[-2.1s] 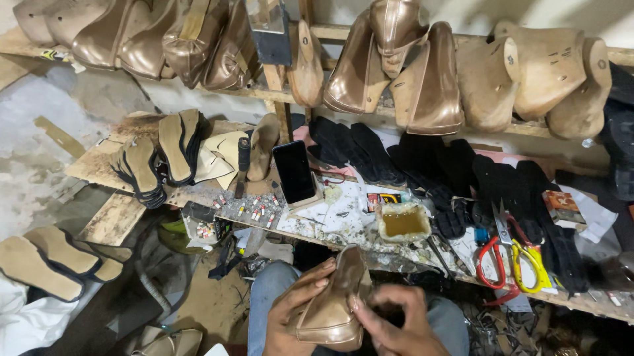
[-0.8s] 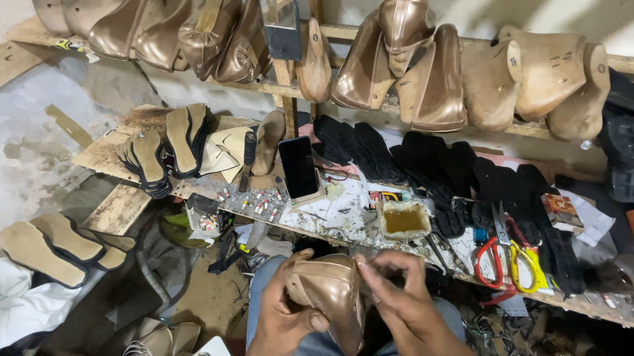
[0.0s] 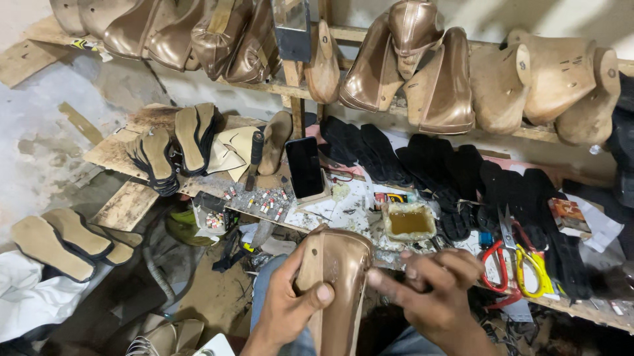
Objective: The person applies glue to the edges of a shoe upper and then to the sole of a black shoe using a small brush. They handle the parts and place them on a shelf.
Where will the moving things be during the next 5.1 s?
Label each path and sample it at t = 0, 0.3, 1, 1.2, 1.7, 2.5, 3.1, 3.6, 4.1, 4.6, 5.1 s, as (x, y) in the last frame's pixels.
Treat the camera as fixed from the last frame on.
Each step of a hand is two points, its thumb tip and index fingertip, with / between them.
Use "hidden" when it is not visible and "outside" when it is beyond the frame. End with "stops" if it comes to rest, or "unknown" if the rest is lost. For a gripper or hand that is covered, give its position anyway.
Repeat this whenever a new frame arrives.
bronze shoe upper on a wooden last: (335, 292) (336, 285) (334, 294) (331, 293) (324, 281) (349, 271) (347, 270) (336, 263) (329, 264) (343, 259) (344, 257)
left hand: (329, 288)/(331, 238) (333, 272)/(338, 234) (333, 250)/(346, 246) (324, 246)/(337, 243) (298, 264)/(325, 261) (332, 260)/(340, 232) (335, 253)/(335, 227) (318, 231)/(353, 235) (318, 242)/(308, 225) (337, 239)/(320, 220) (337, 236)/(320, 217)
right hand: (405, 268)/(373, 271) (395, 261)/(365, 269) (368, 282)/(358, 271) (349, 300)/(338, 285) (404, 215)/(409, 206) (399, 267)/(385, 241) (372, 296)/(348, 295) (374, 259)/(362, 249) (395, 223)/(388, 222) (373, 275)/(359, 257) (363, 281)/(346, 289)

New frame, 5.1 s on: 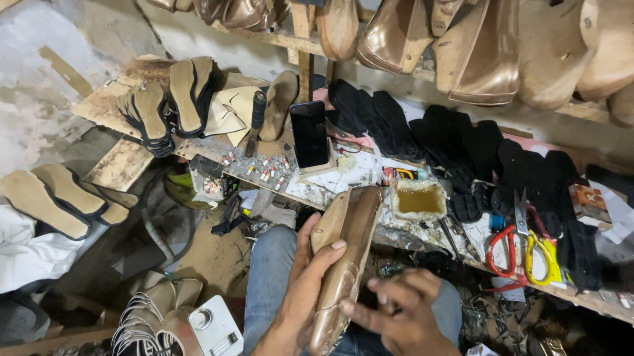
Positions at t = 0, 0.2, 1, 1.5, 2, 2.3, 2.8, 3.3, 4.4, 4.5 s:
bronze shoe upper on a wooden last: (343, 267) (342, 266) (341, 253) (326, 271) (321, 281) (336, 274) (346, 273) (341, 274) (344, 292) (348, 293)
left hand: (336, 245)/(319, 216) (336, 242)/(319, 217) (304, 243)/(323, 238) (316, 280)/(315, 252) (334, 310)/(313, 227) (333, 273)/(323, 275) (348, 279)/(346, 271) (341, 279)/(339, 273) (336, 326)/(339, 249) (332, 329)/(343, 249)
right hand: (363, 298)/(342, 309) (353, 306)/(349, 302) (332, 305)/(346, 272) (385, 222)/(394, 193) (405, 211)/(417, 193) (399, 270)/(383, 248) (370, 290)/(355, 281) (362, 309)/(358, 318) (386, 276)/(364, 295) (385, 271)/(360, 289)

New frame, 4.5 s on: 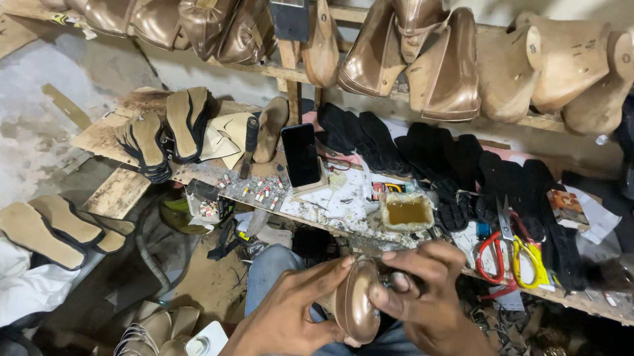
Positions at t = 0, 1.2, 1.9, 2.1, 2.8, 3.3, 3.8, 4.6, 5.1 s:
bronze shoe upper on a wooden last: (357, 299) (322, 301) (312, 286) (313, 282) (323, 272) (333, 250) (384, 246) (614, 83) (563, 67)
left hand: (344, 337)/(348, 255) (309, 304)/(337, 256) (287, 262)/(319, 268) (289, 257)/(320, 264) (308, 247)/(334, 256) (295, 242)/(290, 220) (350, 266)/(327, 215) (295, 270)/(299, 253) (290, 266)/(300, 251)
right hand: (390, 274)/(367, 291) (384, 272)/(353, 269) (405, 218)/(414, 205) (400, 222)/(396, 206) (347, 287)/(322, 276) (381, 292)/(429, 245) (441, 261)/(510, 238) outside (561, 115)/outside

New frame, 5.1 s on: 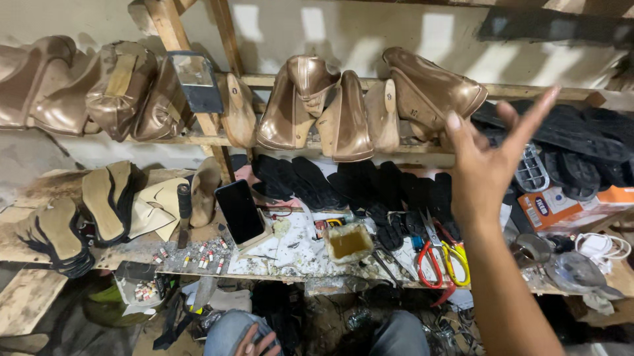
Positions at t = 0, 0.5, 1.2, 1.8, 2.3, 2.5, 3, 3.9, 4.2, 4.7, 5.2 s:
pair of black rubber soles: (282, 180) (282, 180) (282, 180) (282, 180) (282, 180) (282, 180) (299, 180) (306, 175) (304, 178) (335, 232) (319, 314)
left hand: (256, 322)/(263, 303) (255, 339)/(263, 320) (301, 304)/(303, 283) (350, 314)/(346, 297) (288, 282)/(289, 275) (281, 291)/(281, 278) (332, 185)/(313, 181) (322, 164)/(303, 158) (322, 170)/(310, 163) (353, 245)/(337, 215) (352, 352)/(349, 314)
right hand: (450, 131)/(550, 101) (424, 295)/(439, 265) outside/(516, 337) (400, 329)/(422, 292) (409, 266)/(427, 235) (398, 240)/(420, 210) (404, 224)/(428, 199) (407, 223)/(427, 200) (405, 226)/(425, 202) (406, 234)/(430, 209) (362, 313)/(373, 277)

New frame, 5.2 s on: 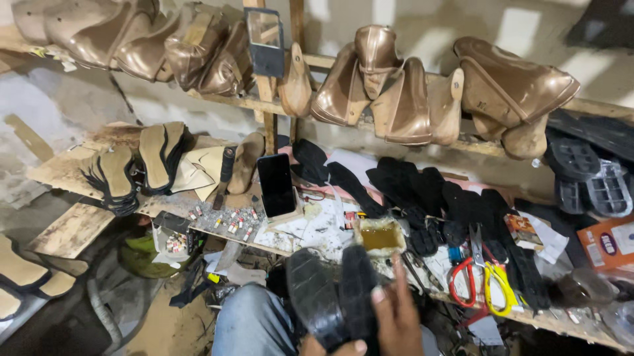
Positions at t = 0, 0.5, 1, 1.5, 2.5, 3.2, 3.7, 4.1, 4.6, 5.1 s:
pair of black rubber soles: (332, 297) (284, 315) (275, 293) (278, 287) (338, 274) (296, 298) (317, 229) (324, 222) stops
black rubber sole: (355, 190) (355, 190) (355, 190) (355, 190) (355, 190) (355, 190) (355, 190) (358, 180) (371, 170) (426, 197)
black rubber sole with grid pattern: (414, 208) (414, 208) (414, 208) (414, 208) (414, 208) (414, 208) (414, 208) (414, 208) (414, 208) (432, 215)
left hand: (359, 331)/(362, 295) (298, 311)/(300, 288) (280, 295)/(283, 278) (246, 276)/(265, 268) (267, 245)/(338, 264) (300, 283)/(307, 272) (331, 220)/(319, 188) (381, 193)/(379, 183) (400, 173)/(376, 152) (440, 231)/(450, 198)
right hand: (376, 296)/(394, 263) (306, 300)/(314, 271) (288, 275)/(315, 232) (306, 215)/(330, 174) (378, 255)/(410, 214) (390, 269)/(419, 240) (464, 239)/(495, 217) (465, 236)/(488, 215) (476, 233)/(494, 213) (480, 232)/(496, 216)

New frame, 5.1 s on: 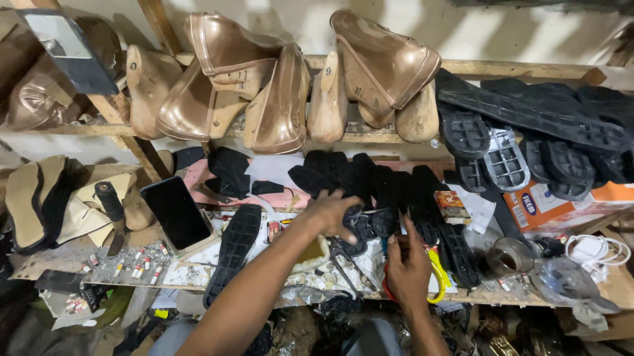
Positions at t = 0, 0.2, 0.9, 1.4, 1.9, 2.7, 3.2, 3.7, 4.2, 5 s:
black rubber sole with grid pattern: (355, 218) (359, 185) (402, 266) (374, 265) (392, 266) (417, 238) (421, 235) (422, 233) (424, 236) (415, 241)
black rubber sole with grid pattern: hidden hidden (364, 207) (364, 207) (364, 207) (376, 201) (363, 194) (363, 202) (346, 180) (390, 265)
left hand: (352, 245)/(361, 202) (349, 201)/(352, 178) outside/(390, 296) (359, 296)/(359, 277) (394, 258)/(380, 236) (408, 210)/(375, 181) (371, 195)/(363, 174) (406, 217)/(404, 203) (351, 178)/(337, 158) (387, 259)/(375, 230)
right hand: (391, 240)/(406, 217) (397, 242)/(413, 217) (413, 270)/(445, 246) (402, 294)/(425, 253) (434, 256)/(476, 234) (422, 232)/(461, 201) (449, 233)/(473, 215) (450, 233)/(471, 215) (450, 236)/(471, 217) (432, 235)/(459, 211)

